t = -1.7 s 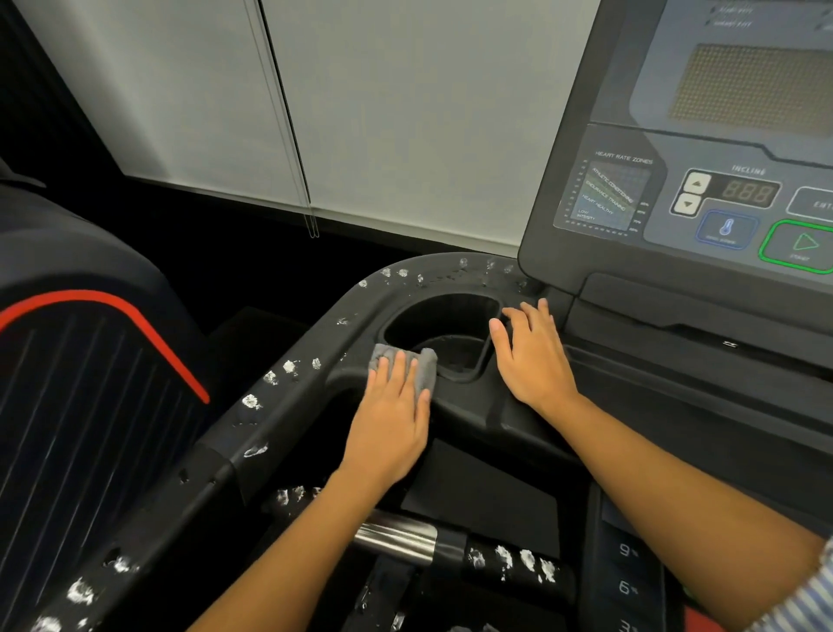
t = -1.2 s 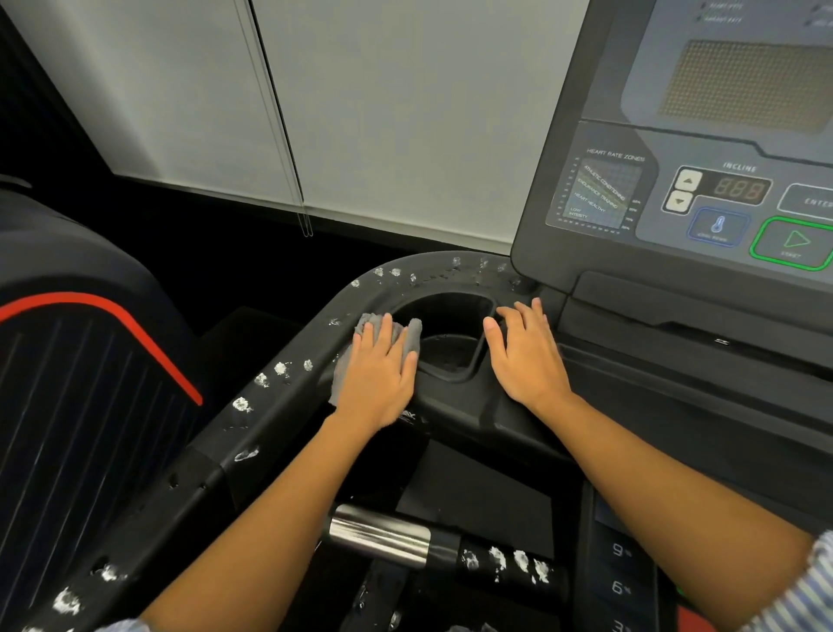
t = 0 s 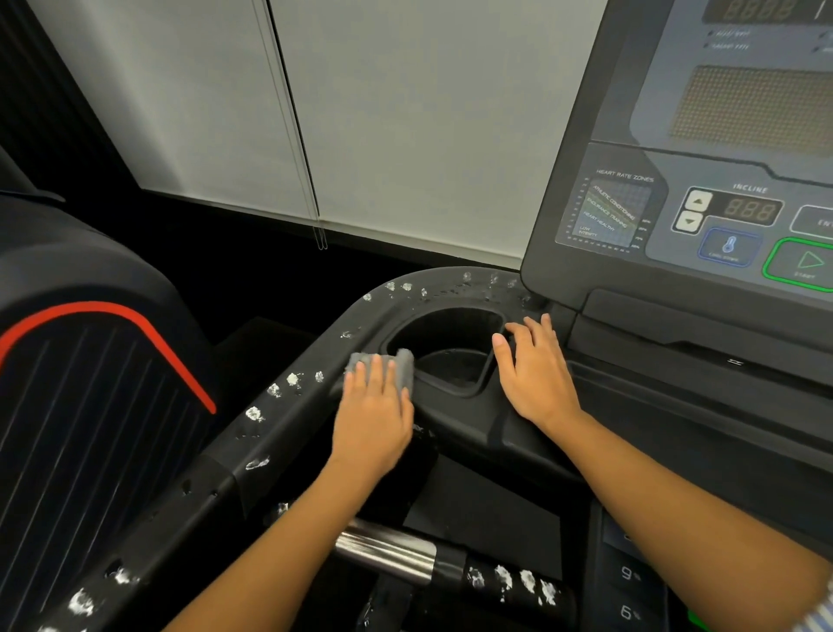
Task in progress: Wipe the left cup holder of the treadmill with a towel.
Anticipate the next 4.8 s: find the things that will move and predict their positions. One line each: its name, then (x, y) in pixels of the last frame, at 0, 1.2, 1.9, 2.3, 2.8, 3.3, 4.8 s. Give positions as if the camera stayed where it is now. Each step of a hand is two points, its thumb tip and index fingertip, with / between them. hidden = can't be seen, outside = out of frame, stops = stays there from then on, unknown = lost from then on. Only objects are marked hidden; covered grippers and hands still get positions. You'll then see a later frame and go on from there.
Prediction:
small gray towel: (380, 371) (351, 341) (387, 336) (376, 300) (388, 286) (418, 284) (442, 283)
left hand: (402, 401)/(385, 387) (376, 346)/(357, 317) (361, 303)/(380, 296) (348, 322)/(336, 303) (359, 327)/(349, 328) (356, 338)/(343, 322) (357, 334)/(344, 320)
right hand: (498, 337)/(508, 323) (498, 335)/(508, 320) (375, 333)/(383, 284) (363, 308)/(357, 284) (376, 290)/(374, 276) (405, 290)/(408, 274) (432, 265)/(436, 264)

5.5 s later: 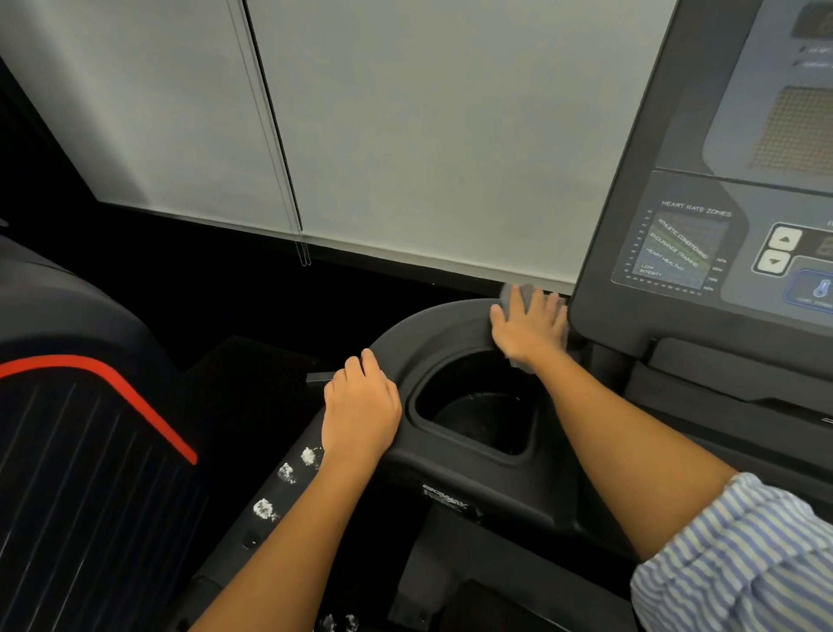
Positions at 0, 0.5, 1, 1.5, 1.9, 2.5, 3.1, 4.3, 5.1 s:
small gray towel: (523, 308) (539, 318) (545, 355) (520, 341) (541, 387) (554, 422) (526, 419) (466, 371) (505, 437)
left hand: (377, 378)/(358, 369) (374, 390)/(358, 366) (375, 392)/(357, 366) (376, 390)/(358, 366) (377, 391)/(359, 367) (379, 390)/(361, 365) (379, 386)/(361, 359) (489, 384)/(456, 370) (509, 442)/(496, 440)
right hand: (497, 305)/(516, 283) (515, 321)/(537, 295) (519, 345)/(533, 341) (512, 348)/(519, 339) (528, 391)/(555, 379) (525, 407)/(545, 401) (524, 421)/(535, 402) (553, 351)/(540, 352) (528, 353)/(523, 356)

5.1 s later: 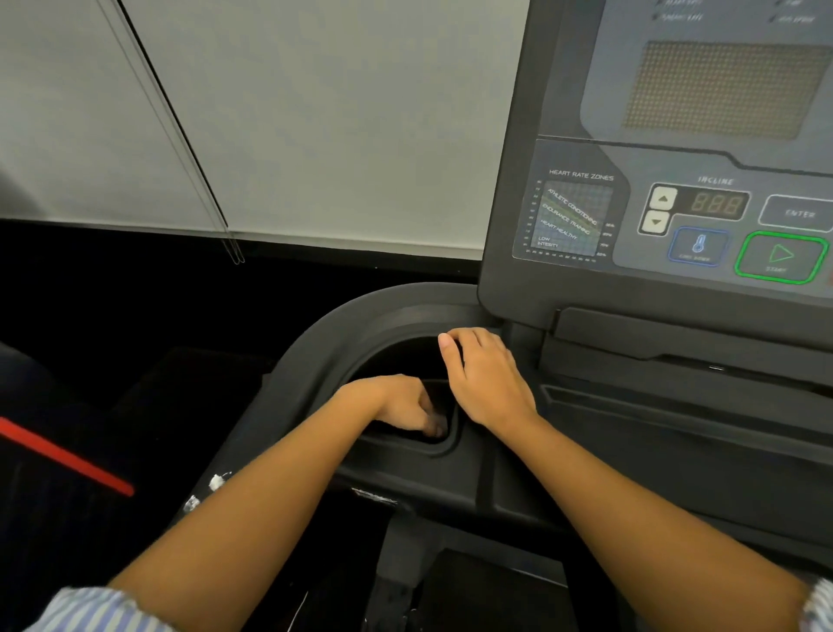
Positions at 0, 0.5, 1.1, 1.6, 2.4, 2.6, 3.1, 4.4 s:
small gray towel: (436, 424) (428, 357) (414, 404) (433, 425) (434, 428) (433, 428) (430, 426) (423, 607)
left hand: (439, 428)/(428, 428) (438, 385)/(440, 376) (406, 405)/(409, 397) (419, 430)/(437, 434) (420, 421)/(440, 430) (387, 423)/(387, 424) (421, 436)/(439, 434) (390, 620)/(424, 544)
right hand: (445, 338)/(445, 340) (448, 340)/(447, 347) (448, 338)/(448, 350) (446, 335)/(445, 346) (448, 335)/(446, 346) (451, 336)/(449, 350) (447, 334)/(447, 344) (393, 604)/(386, 530)

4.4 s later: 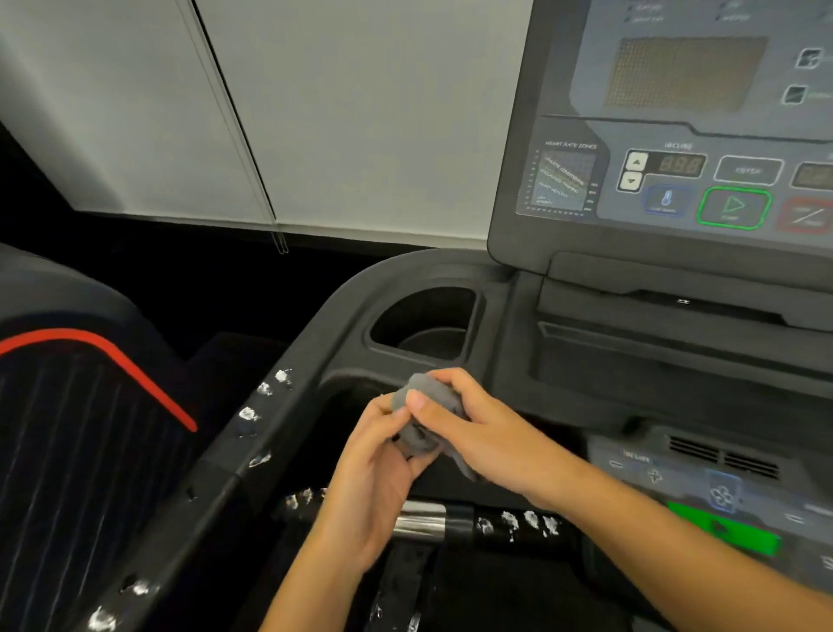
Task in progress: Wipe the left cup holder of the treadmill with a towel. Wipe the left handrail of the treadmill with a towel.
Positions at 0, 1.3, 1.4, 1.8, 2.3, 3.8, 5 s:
small gray towel: (429, 414) (529, 517) (528, 516) (516, 517) (520, 510) (327, 495) (305, 506)
left hand: (407, 410)/(433, 391) (430, 505)/(445, 499) (429, 506)/(446, 496) (428, 507)/(445, 496) (429, 506)/(448, 496) (340, 504)/(345, 486) (340, 522)/(338, 492)
right hand: (409, 392)/(406, 373) (493, 535)/(496, 510) (493, 526)/(497, 506) (500, 514)/(508, 508) (474, 495)/(484, 510) (462, 476)/(422, 475) (433, 499)/(457, 509)

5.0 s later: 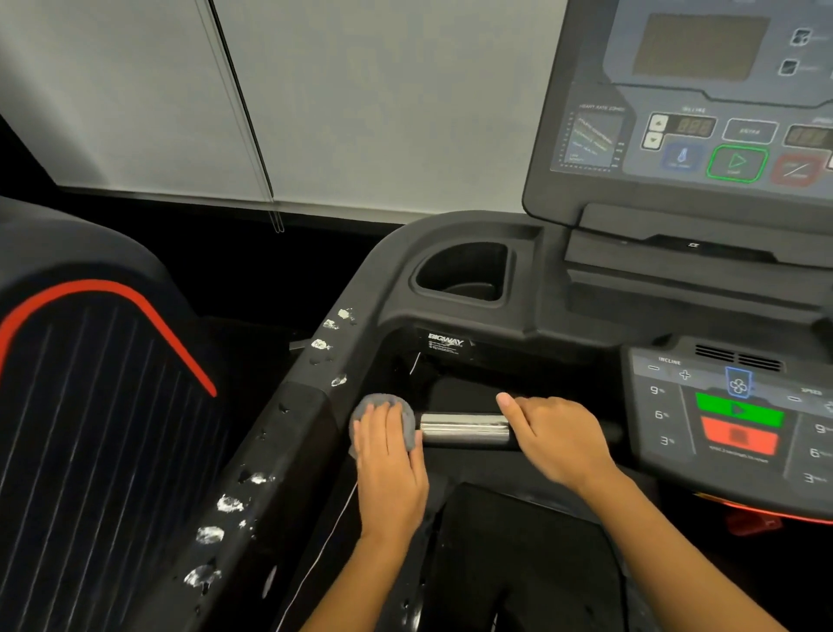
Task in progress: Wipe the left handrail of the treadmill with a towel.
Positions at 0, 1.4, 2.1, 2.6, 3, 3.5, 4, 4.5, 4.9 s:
small gray towel: (381, 420) (550, 427) (435, 379) (361, 291) (321, 333) (309, 353) (322, 356) (321, 365) (320, 367)
left hand: (417, 430)/(408, 409) (600, 467)/(592, 424) (396, 373)/(425, 351) (332, 394)/(270, 365) (335, 391)/(279, 374) (333, 392)/(272, 371) (313, 382)/(262, 352) (286, 376)/(258, 354) (276, 370)/(261, 356)
right hand: (511, 395)/(512, 421) (686, 360)/(591, 360) (427, 387)/(429, 337) (354, 292)/(357, 265) (306, 340)/(286, 326) (294, 374)/(273, 358) (318, 375)/(296, 346) (305, 386)/(304, 343) (302, 401)/(296, 353)

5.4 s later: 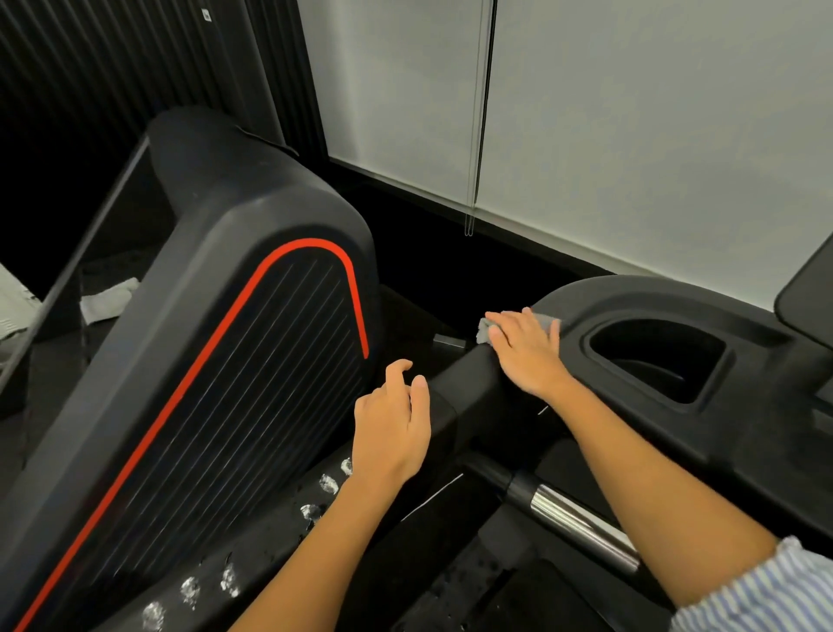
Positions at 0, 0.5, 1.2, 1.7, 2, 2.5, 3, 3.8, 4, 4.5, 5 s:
small gray towel: (515, 330) (459, 356) (413, 373) (382, 442) (385, 439) (334, 487) (331, 512) (316, 539) (306, 542) (306, 529) (298, 523)
left hand: (419, 375)/(415, 357) (442, 369)/(424, 340) (430, 355)/(426, 364) (417, 455)/(401, 420) (431, 429)/(412, 400) (366, 475)/(354, 440) (365, 502)/(350, 464) (351, 536)/(342, 489) (341, 527)/(333, 486) (352, 529)/(337, 472) (337, 519)/(325, 456)
right hand: (498, 325)/(486, 313) (462, 343)/(448, 325) (481, 368)/(431, 382) (429, 364)/(423, 384) (429, 379)/(423, 387) (427, 374)/(435, 402) (427, 378)/(427, 390) (424, 378)/(433, 399) (421, 381)/(436, 404) (400, 435)/(398, 394) (395, 449)/(387, 402)

